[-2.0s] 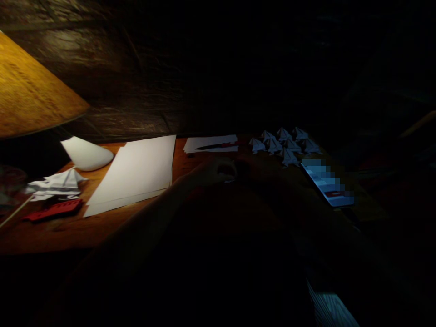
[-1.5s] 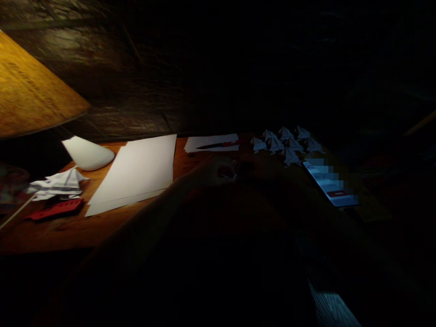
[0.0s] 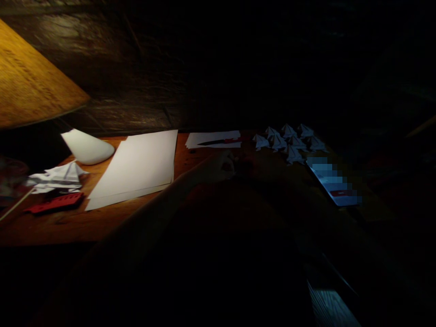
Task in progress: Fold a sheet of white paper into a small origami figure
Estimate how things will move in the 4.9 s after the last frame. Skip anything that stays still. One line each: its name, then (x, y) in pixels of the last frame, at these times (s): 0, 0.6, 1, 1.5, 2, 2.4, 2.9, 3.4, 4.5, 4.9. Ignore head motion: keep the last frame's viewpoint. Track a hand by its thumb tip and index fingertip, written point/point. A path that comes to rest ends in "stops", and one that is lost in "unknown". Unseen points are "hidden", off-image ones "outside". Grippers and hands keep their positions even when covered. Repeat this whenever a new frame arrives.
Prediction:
right hand: (240, 171)/(235, 171) (240, 174)/(232, 167) (237, 169)/(236, 172) (236, 173)/(232, 170) (241, 173)/(238, 165) stops

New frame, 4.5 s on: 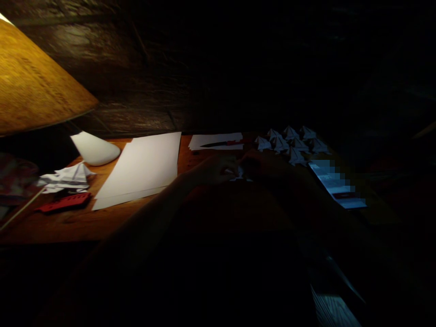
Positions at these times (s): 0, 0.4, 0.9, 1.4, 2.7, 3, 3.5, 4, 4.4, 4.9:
left hand: (235, 176)/(238, 178) (236, 176)/(239, 175) (234, 177)/(239, 180) (230, 177)/(235, 179) (233, 175)/(238, 175) (229, 175)/(238, 179) (226, 174)/(237, 183) (219, 172)/(236, 180) (220, 173)/(235, 180) (224, 173)/(235, 182)
right hand: (248, 172)/(240, 163) (245, 172)/(240, 163) (245, 171)/(242, 164) (245, 174)/(242, 163) (248, 170)/(243, 171) (253, 176)/(246, 177) (252, 179)/(249, 182) (253, 178)/(246, 181) (255, 177)/(249, 179) (253, 176)/(251, 178)

